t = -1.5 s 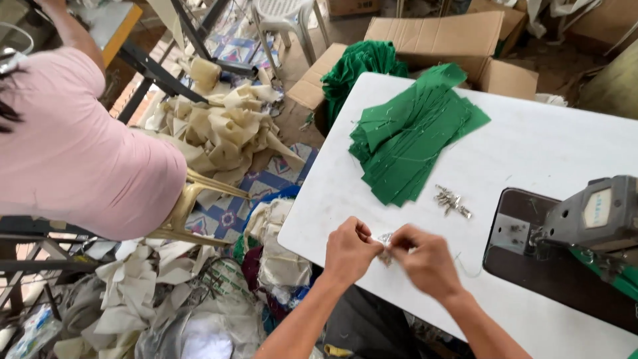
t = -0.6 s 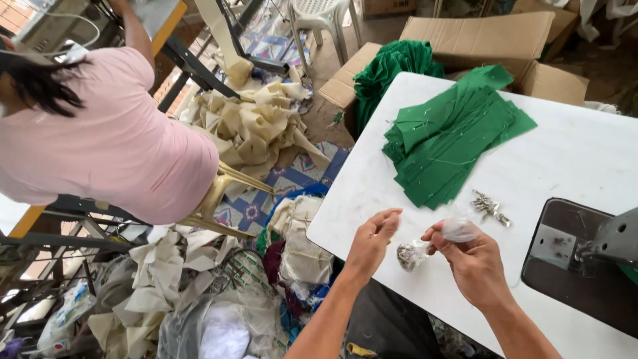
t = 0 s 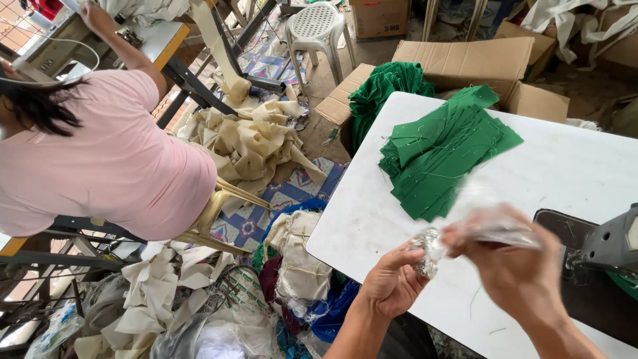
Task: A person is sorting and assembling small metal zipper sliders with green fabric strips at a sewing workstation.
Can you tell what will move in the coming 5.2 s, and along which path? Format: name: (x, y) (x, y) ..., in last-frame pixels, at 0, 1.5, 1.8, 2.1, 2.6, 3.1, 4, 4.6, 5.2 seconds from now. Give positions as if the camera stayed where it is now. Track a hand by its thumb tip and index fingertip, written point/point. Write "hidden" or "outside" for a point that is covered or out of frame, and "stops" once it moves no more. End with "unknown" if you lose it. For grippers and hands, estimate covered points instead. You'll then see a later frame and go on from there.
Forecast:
clear plastic bag of zipper sliders: (435, 244) (380, 228) (359, 244) (340, 250) (352, 288) (391, 239) (384, 227) (413, 232) (428, 244)
left hand: (424, 252)/(427, 232) (384, 222)/(371, 220) (372, 232)/(362, 229) (348, 235)/(341, 233) (367, 285)/(357, 283) (396, 223)/(388, 231) (370, 195)/(360, 201) (425, 202)/(402, 192) (449, 221)/(419, 205)
right hand: (495, 226)/(470, 224) (413, 301)/(421, 275) (392, 284)/(407, 288) (456, 227)/(462, 194) (466, 175)/(476, 148) (423, 258)/(412, 237) (469, 268)/(468, 286) (456, 240)/(443, 242) (470, 241)/(447, 244)

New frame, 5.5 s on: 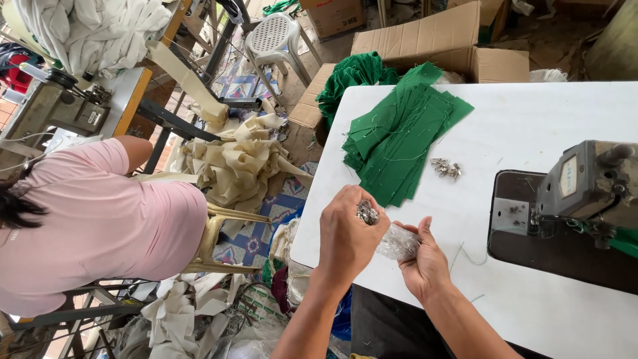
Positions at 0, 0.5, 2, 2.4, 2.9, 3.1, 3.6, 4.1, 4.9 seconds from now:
clear plastic bag of zipper sliders: (384, 231) (378, 233) (381, 208) (333, 195) (329, 199) stops
handful of metal zipper sliders: hidden hidden (440, 234) hidden hidden hidden (410, 243) stops
left hand: (380, 211)/(373, 213) (371, 217)/(362, 220) (365, 211)/(374, 204) (325, 179)/(335, 181) (357, 246)/(331, 231) (411, 271)/(376, 234) (411, 264)/(356, 221) (366, 217)/(303, 201) (369, 212)/(337, 183)
right hand: (427, 218)/(410, 228) (420, 222)/(412, 227) (443, 215)/(432, 214) (403, 222)/(412, 238) (393, 241)/(405, 242) (396, 244)/(404, 248) (449, 199)/(416, 204) (447, 252)/(433, 245) (436, 246)/(426, 229)

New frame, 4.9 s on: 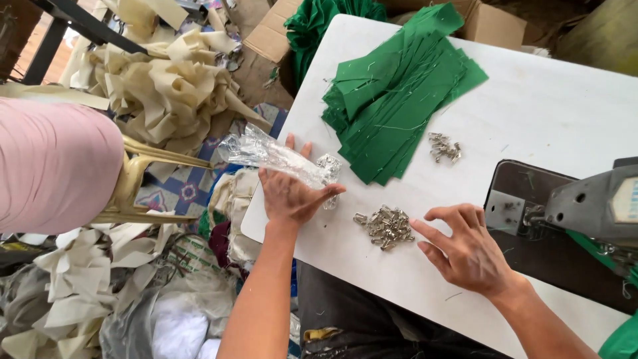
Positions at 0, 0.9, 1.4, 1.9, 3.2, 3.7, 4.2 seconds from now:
right hand: (422, 239)/(413, 218) (413, 242)/(412, 212) (402, 245)/(400, 209) (418, 234)/(416, 201) (400, 245)/(399, 206) (404, 246)/(401, 202) (411, 261)/(404, 215)

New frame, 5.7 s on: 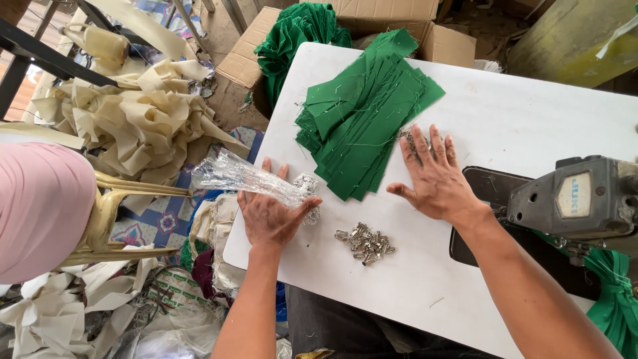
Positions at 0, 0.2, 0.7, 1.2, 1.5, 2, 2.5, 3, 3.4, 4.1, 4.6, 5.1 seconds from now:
small pile of metal zipper sliders: (413, 142) (416, 134) (415, 131) (414, 127) (419, 130) stops
right hand: (384, 187)/(403, 142) (385, 175)/(403, 134) (388, 174)/(404, 136) (390, 180)/(405, 136) (402, 291)/(383, 243) (408, 292)/(392, 244) (405, 277)/(382, 235) (406, 254)/(394, 210) (393, 256)/(382, 208) (416, 260)/(401, 226) (413, 257)/(397, 219) (407, 265)/(390, 226)

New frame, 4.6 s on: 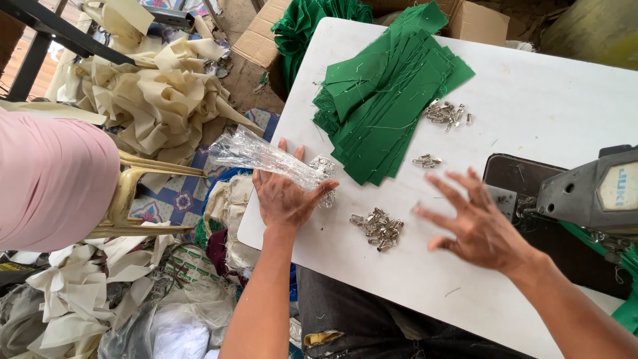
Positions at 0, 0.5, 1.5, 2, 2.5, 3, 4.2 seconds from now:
right hand: (430, 246)/(415, 207) (424, 254)/(407, 213) (425, 255)/(414, 207) (415, 212)/(423, 173) (410, 244)/(407, 202) (423, 232)/(420, 192) (422, 253)/(409, 213)

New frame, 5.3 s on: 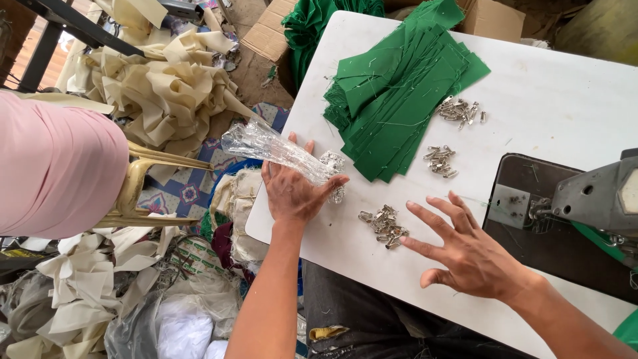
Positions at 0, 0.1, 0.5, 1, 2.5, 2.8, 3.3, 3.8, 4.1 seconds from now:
right hand: (423, 282)/(403, 238) (426, 282)/(406, 234) (443, 259)/(423, 217) (417, 276)/(401, 229) (456, 264)/(433, 228) (460, 257)/(439, 220) (453, 229)/(444, 190) (440, 237)/(430, 194) (416, 265)/(400, 219)

